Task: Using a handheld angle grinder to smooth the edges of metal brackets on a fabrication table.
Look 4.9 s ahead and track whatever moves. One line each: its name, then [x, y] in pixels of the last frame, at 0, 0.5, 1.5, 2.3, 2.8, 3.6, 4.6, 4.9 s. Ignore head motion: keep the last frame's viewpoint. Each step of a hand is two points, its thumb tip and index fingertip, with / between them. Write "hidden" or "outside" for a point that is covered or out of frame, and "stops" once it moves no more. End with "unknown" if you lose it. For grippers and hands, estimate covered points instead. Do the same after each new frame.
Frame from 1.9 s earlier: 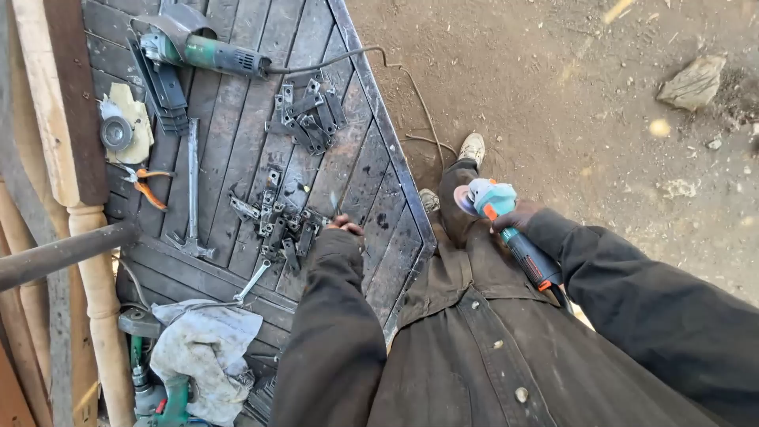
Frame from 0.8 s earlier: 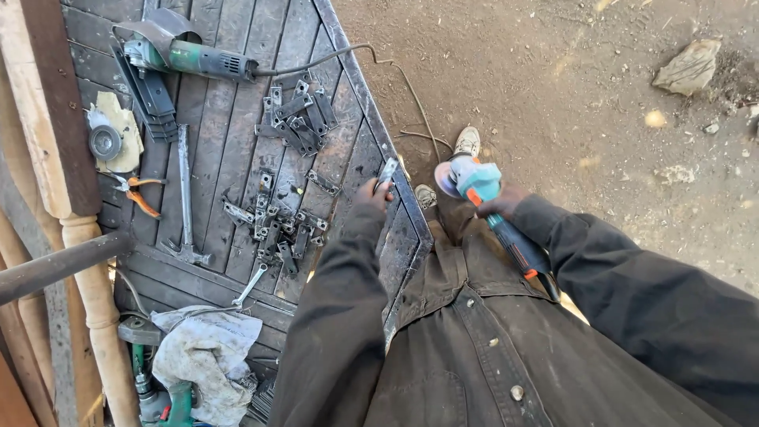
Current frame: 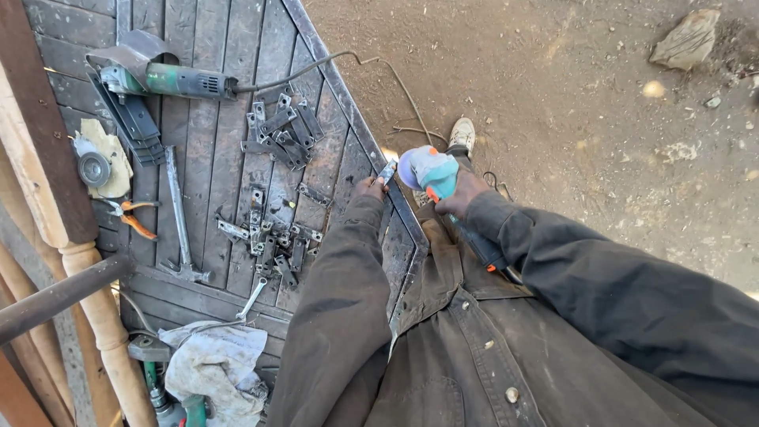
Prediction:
teal and orange angle grinder: [453, 208] [457, 205] [453, 199] [449, 195] [461, 191] [448, 204] [445, 201] [450, 197]
right hand: [427, 205]/[442, 180] [436, 207]/[447, 179] [434, 199]/[440, 184] [431, 198]/[434, 195] [438, 188]/[439, 192] [435, 205]/[442, 191] [428, 203]/[439, 180] [437, 203]/[445, 188]

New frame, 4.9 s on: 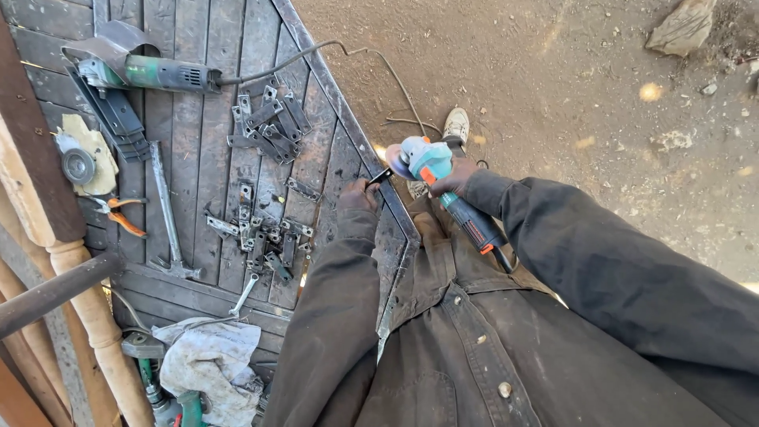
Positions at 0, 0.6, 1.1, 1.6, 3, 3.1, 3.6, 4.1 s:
teal and orange angle grinder: [442, 191] [445, 192] [455, 190] [455, 193] [462, 198] [455, 196] [452, 206] [452, 207]
right hand: [429, 197]/[437, 182] [427, 200]/[434, 187] [436, 194]/[438, 188] [435, 193]/[439, 190] [448, 198]/[451, 190] [437, 196]/[444, 183] [433, 206]/[451, 187] [438, 210]/[451, 189]

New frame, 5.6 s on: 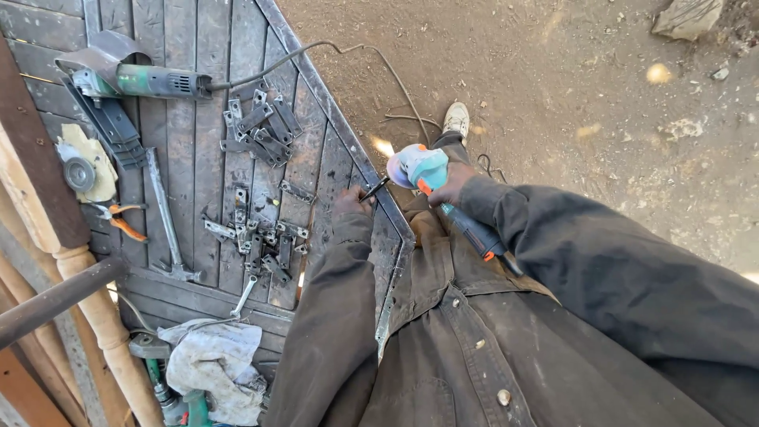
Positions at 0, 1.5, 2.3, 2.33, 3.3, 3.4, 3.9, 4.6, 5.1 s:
teal and orange angle grinder: [441, 199] [432, 198] [433, 193] [434, 194] [430, 197] [429, 195] [435, 184] [435, 201] [441, 199]
small metal bracket with holes: [375, 189] [370, 181] [373, 181] [373, 181] [365, 187] [365, 186] [369, 182] [371, 179] [383, 175]
left hand: [376, 200]/[366, 199] [364, 186]/[361, 185] [365, 188]/[364, 189] [365, 188]/[364, 189] [359, 195]/[356, 194] [354, 187]/[351, 192] [366, 190]/[359, 191] [369, 189]/[363, 188] [383, 179]/[375, 181]
right hand: [428, 204]/[436, 184] [419, 203]/[429, 182] [421, 198]/[433, 161] [420, 199]/[432, 160] [417, 203]/[421, 191] [415, 204]/[421, 190] [422, 195]/[422, 187] [414, 208]/[415, 199] [425, 206]/[432, 189]

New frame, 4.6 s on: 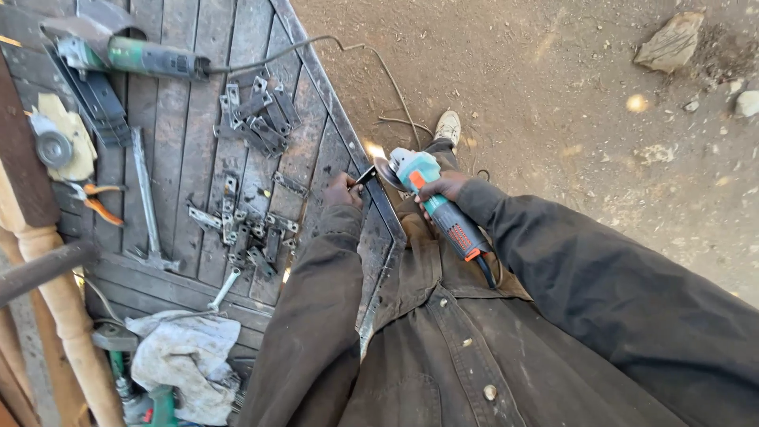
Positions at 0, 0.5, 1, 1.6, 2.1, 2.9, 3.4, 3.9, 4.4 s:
teal and orange angle grinder: [432, 200] [435, 200] [447, 199] [438, 210] [482, 211] [463, 206] [434, 200] stops
small metal bracket with holes: [364, 177] [378, 173] [381, 180] [381, 180] [275, 139] [252, 144] stops
small metal bracket with holes: [291, 185] [291, 185] [291, 185] [291, 185] [328, 178] [379, 168] [373, 180] stops
left hand: [362, 186]/[355, 185] [377, 178]/[368, 179] [375, 189]/[373, 192] [380, 192]/[377, 194] [309, 162]/[270, 170] [383, 174]/[382, 174] [375, 187]/[375, 193] stops
right hand: [410, 206]/[412, 197] [419, 206]/[427, 190] [432, 205]/[438, 188] [426, 219]/[435, 194] [467, 216]/[481, 197] [451, 208]/[464, 188] [424, 206]/[431, 187] [422, 206]/[431, 187] [420, 198]/[427, 185]

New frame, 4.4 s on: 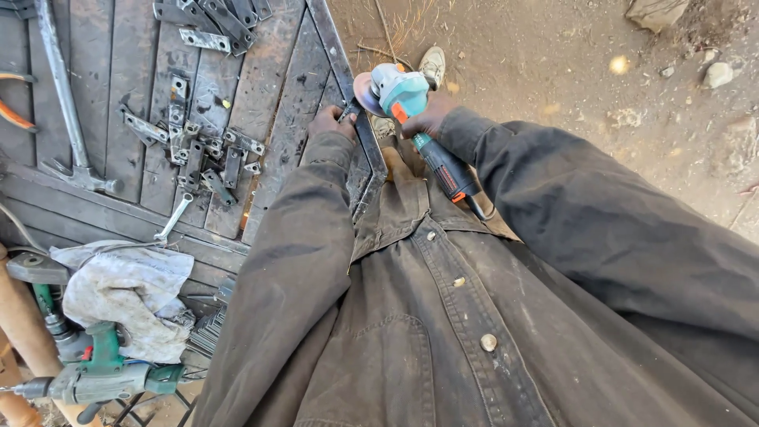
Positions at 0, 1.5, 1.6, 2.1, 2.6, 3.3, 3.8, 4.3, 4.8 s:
teal and orange angle grinder: [415, 133] [439, 124] [438, 123] [441, 124] [445, 132] [432, 141] [432, 128] [432, 128] [438, 132]
small metal bracket with holes: [349, 109] [356, 102] [355, 106] [357, 105] [362, 110] [355, 107] [355, 107] [359, 115] [360, 120]
right hand: [405, 127]/[414, 113] [419, 126]/[426, 125] [420, 128]/[426, 126] [421, 132]/[429, 126] [436, 130]/[441, 114] [418, 148]/[429, 126] [420, 132]/[431, 110] [421, 122]/[428, 108] [427, 127]/[433, 114]

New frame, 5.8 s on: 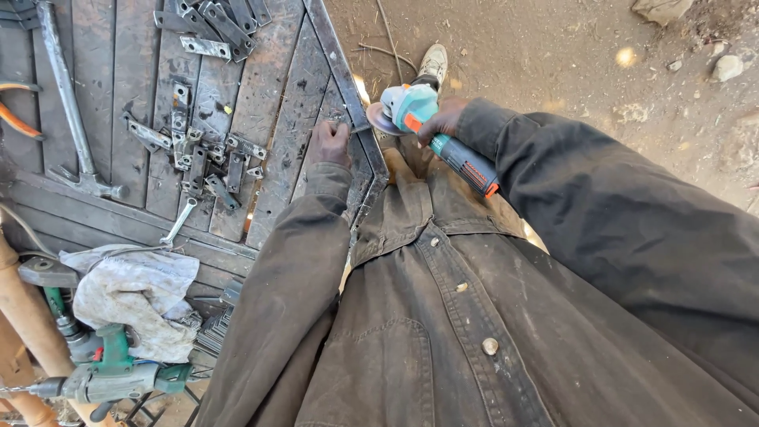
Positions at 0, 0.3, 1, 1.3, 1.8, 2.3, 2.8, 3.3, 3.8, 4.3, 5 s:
teal and orange angle grinder: [433, 138] [439, 137] [450, 142] [450, 141] [451, 143] [438, 132] [432, 139] [433, 148] [435, 139] stops
small metal bracket with holes: [358, 128] [361, 126] [349, 116] [354, 113] [349, 111] [364, 107] [364, 108] [362, 107] [356, 110] [356, 114] [356, 117]
left hand: [339, 142]/[342, 143] [351, 133]/[345, 137] [369, 125]/[352, 106] [359, 109]/[360, 102] [356, 129]/[347, 101] [362, 113]/[353, 116] [361, 114]/[356, 119] [360, 114]/[359, 123] [356, 120]/[344, 125] [355, 124]/[340, 127] [352, 129]/[342, 129]
right hand: [417, 155]/[421, 142] [420, 146]/[427, 137] [433, 147]/[442, 145] [435, 147]/[440, 142] [434, 147]/[440, 142] [421, 135]/[428, 118] [419, 141]/[427, 125] [424, 153]/[434, 135] [418, 145]/[423, 135] [419, 141]/[425, 130] [414, 149]/[418, 136]

